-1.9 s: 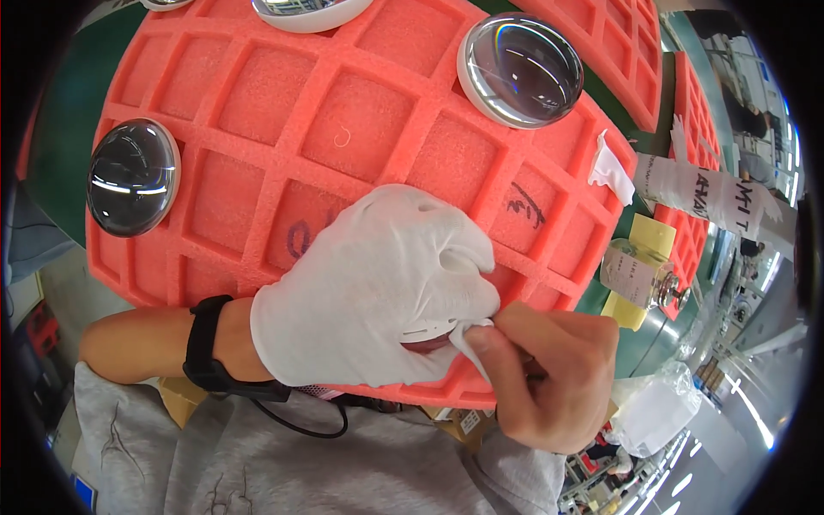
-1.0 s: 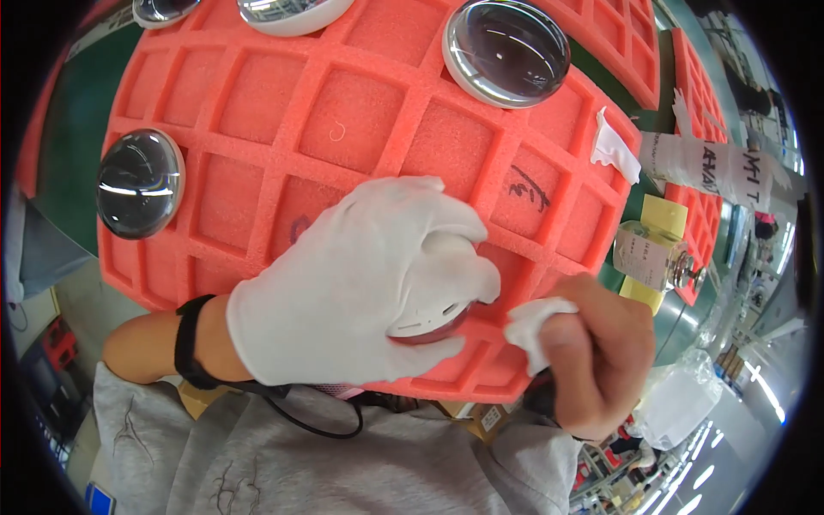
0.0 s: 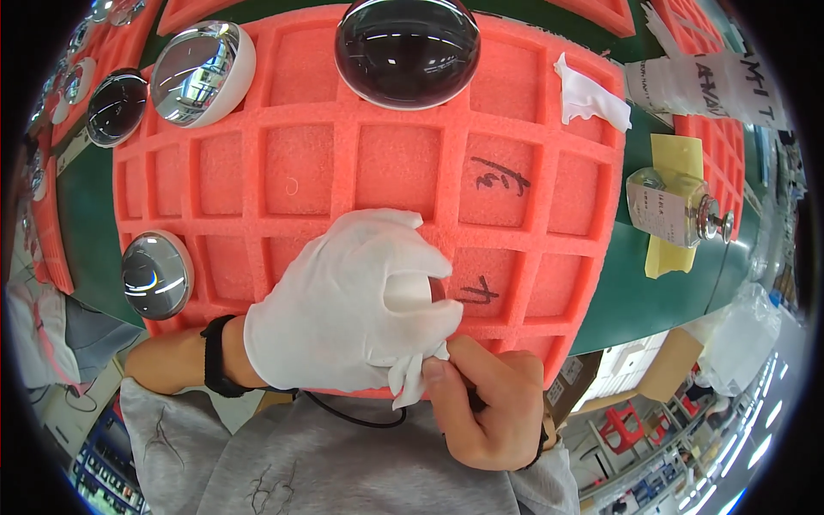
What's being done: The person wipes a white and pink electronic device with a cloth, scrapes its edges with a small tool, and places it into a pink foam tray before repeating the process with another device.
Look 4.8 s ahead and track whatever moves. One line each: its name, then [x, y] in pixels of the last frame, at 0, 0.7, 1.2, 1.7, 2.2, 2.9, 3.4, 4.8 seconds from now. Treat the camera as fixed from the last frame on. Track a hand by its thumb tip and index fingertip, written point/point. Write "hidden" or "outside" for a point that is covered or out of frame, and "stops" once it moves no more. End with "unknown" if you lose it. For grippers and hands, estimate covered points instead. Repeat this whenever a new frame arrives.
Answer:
left hand: [420, 369]/[452, 315] [418, 368]/[448, 313] [423, 374]/[453, 316] [420, 366]/[447, 311] [414, 356]/[450, 314] [423, 365]/[441, 311] [429, 363]/[452, 314] [416, 352]/[447, 303]
right hand: [436, 367]/[434, 381] [426, 379]/[441, 402] [433, 357]/[432, 383] [428, 364]/[430, 388] [432, 354]/[420, 378] [424, 360]/[442, 400] [433, 344]/[422, 381] [420, 364]/[426, 374]

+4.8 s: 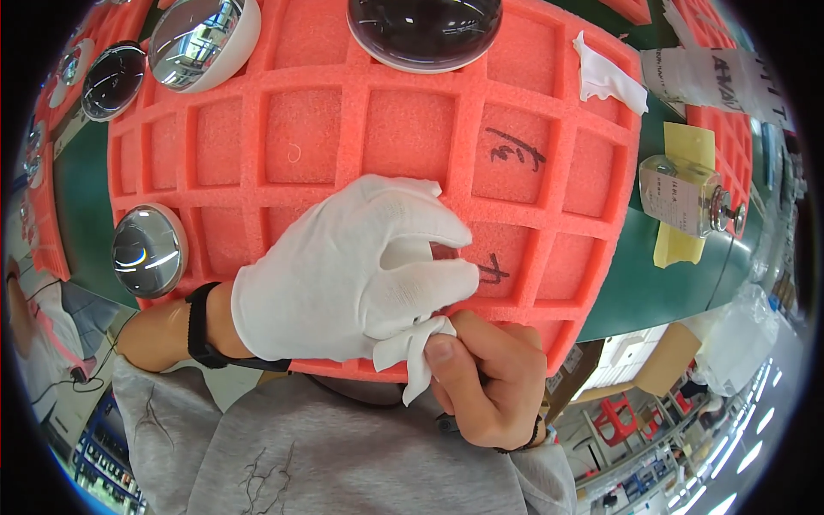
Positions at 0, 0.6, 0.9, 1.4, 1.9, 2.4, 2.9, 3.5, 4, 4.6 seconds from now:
white and pink round device: [407, 264] [421, 258] [423, 256] [427, 256] [434, 253] [431, 257] [414, 256] [405, 258] [401, 280] [409, 272]
left hand: [420, 333]/[456, 281] [415, 325]/[466, 290] [416, 321]/[460, 287] [414, 317]/[457, 282] [412, 324]/[457, 292] [415, 322]/[462, 293] [415, 327]/[451, 292] [422, 338]/[447, 295] [438, 327]/[448, 267] [430, 331]/[455, 293]
right hand: [425, 346]/[430, 357] [430, 344]/[435, 364] [436, 329]/[440, 352] [438, 325]/[448, 354] [436, 326]/[452, 358] [430, 332]/[435, 356] [427, 332]/[433, 347] [422, 331]/[434, 347] [426, 339]/[442, 361] [424, 343]/[435, 359]

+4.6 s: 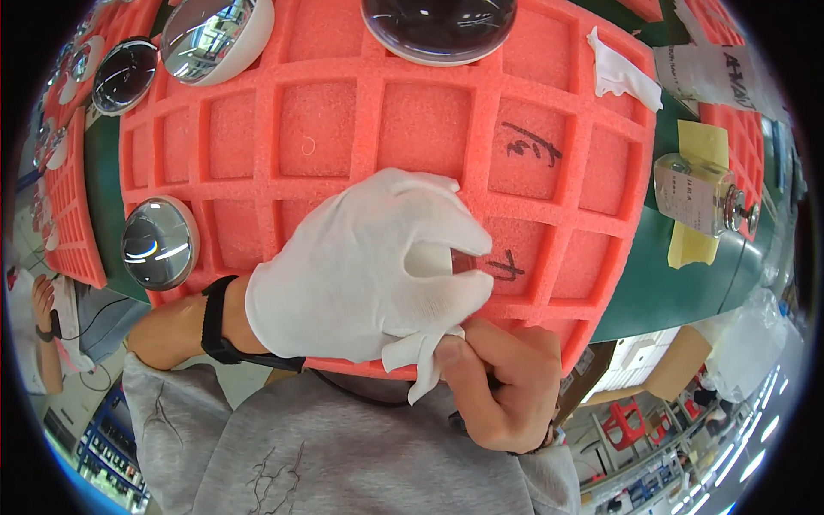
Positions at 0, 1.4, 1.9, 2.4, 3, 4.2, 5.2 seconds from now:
white and pink round device: [425, 265] [427, 278] [426, 276] [438, 261] [433, 251] [426, 286] [457, 258]
white wiping cloth: [418, 357] [429, 335] [436, 342] [438, 345] [426, 335] [431, 345] [426, 347]
left hand: [446, 325]/[472, 286] [444, 316]/[473, 270] [439, 316]/[477, 281] [439, 321]/[479, 285] [437, 322]/[469, 284] [462, 338]/[471, 272] [426, 319]/[472, 295]
right hand: [439, 338]/[450, 355] [447, 324]/[430, 348] [462, 313]/[457, 366] [462, 323]/[451, 363] [448, 319]/[455, 356] [443, 338]/[449, 355] [458, 322]/[451, 341]

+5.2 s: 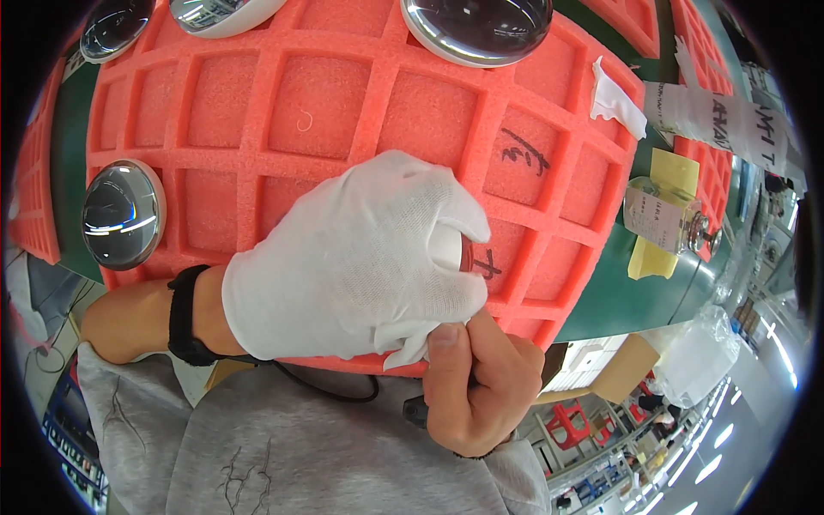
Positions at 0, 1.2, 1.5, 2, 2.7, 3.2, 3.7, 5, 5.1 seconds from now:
white and pink round device: [444, 255] [429, 270] [436, 276] [406, 283] [405, 260] stops
white wiping cloth: [409, 342] [476, 320] [459, 318] [409, 333] [391, 445] [424, 370] [389, 347] [377, 367] [378, 385]
small dark scraping tool: hidden hidden hidden hidden hidden hidden [490, 326] [440, 402] [453, 391]
left hand: [404, 314]/[453, 292] [419, 298]/[481, 254] [427, 296]/[483, 271] [420, 317]/[452, 278] [375, 447]/[404, 431] [385, 383]/[388, 371] [367, 373]/[370, 364] [357, 403]/[343, 398] [343, 392]/[331, 377]
right hand: [445, 318]/[432, 337] [504, 320]/[515, 312] [490, 309]/[499, 305] [439, 327]/[447, 319] [414, 428]/[420, 410] [443, 367]/[450, 355] [470, 334]/[484, 320] [400, 383]/[408, 361] [398, 383]/[399, 368]

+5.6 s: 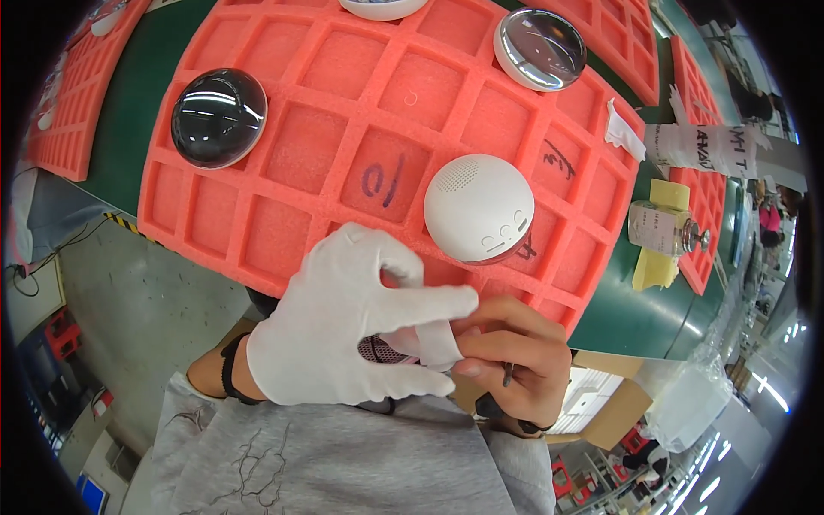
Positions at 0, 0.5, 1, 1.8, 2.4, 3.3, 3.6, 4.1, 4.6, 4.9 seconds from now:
white and pink round device: [479, 210] [479, 210] [479, 210] [479, 210] [479, 210] [493, 225] [472, 225] [470, 224] [478, 230] [481, 238]
white wiping cloth: [431, 344] [431, 340] [415, 330] [464, 337] [571, 340] [698, 254] [696, 250] [693, 244] [700, 243] [601, 289]
small dark scraping tool: [507, 373] [492, 356] [470, 339] hidden hidden hidden hidden hidden hidden hidden
left hand: [428, 372]/[428, 311] [419, 330]/[409, 319] [426, 327]/[431, 309] [432, 347]/[461, 328] [440, 368]/[477, 346] [478, 264]/[536, 215] [465, 272]/[528, 225] [460, 274]/[528, 224] [454, 280]/[526, 219] [456, 281]/[526, 226]
right hand: [447, 369]/[453, 347] [444, 360]/[461, 337] [460, 337]/[475, 286] [452, 335]/[436, 310] [611, 325]/[584, 315] [694, 260]/[697, 254] [695, 260]/[700, 242] [694, 256]/[701, 234] [702, 255]/[710, 227] [601, 281]/[602, 264]

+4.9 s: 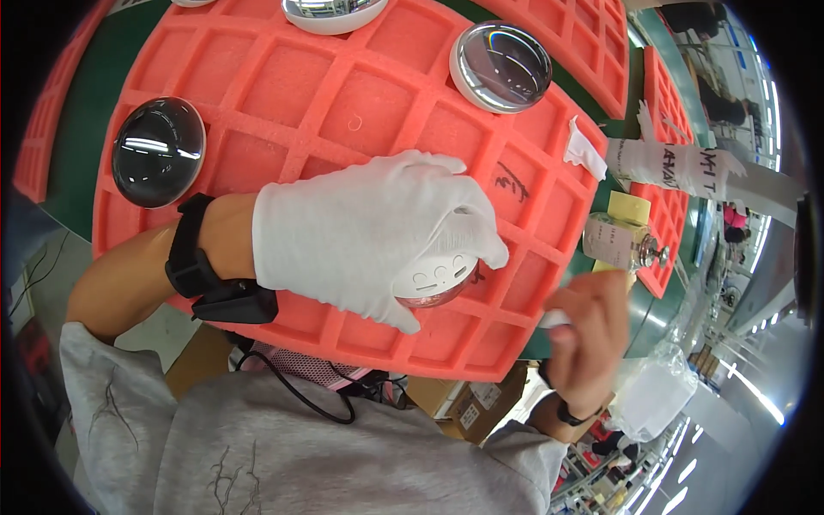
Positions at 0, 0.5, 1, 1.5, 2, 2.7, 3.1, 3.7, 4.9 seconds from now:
white and pink round device: [433, 268] [443, 276] [442, 275] [443, 269] [441, 275] [447, 275] [449, 273] [451, 275] [451, 258]
white wiping cloth: [555, 319] [473, 292] [461, 296] [435, 298] [465, 288] [458, 303] [472, 286] [448, 297] [439, 275]
left hand: [408, 310]/[479, 257] [428, 300]/[467, 267] [424, 300]/[463, 271] [423, 296]/[454, 275] [425, 299]/[454, 273] [425, 298]/[446, 276] [430, 298]/[443, 272] [431, 295]/[449, 268] [437, 293]/[453, 269]
right hand: [556, 313]/[558, 293] [466, 308]/[485, 293] [468, 301]/[482, 291] [455, 302]/[474, 300] [462, 294]/[485, 297] [471, 299]/[484, 299] [480, 300]/[489, 290] [498, 294]/[491, 284] [485, 292]/[485, 294]

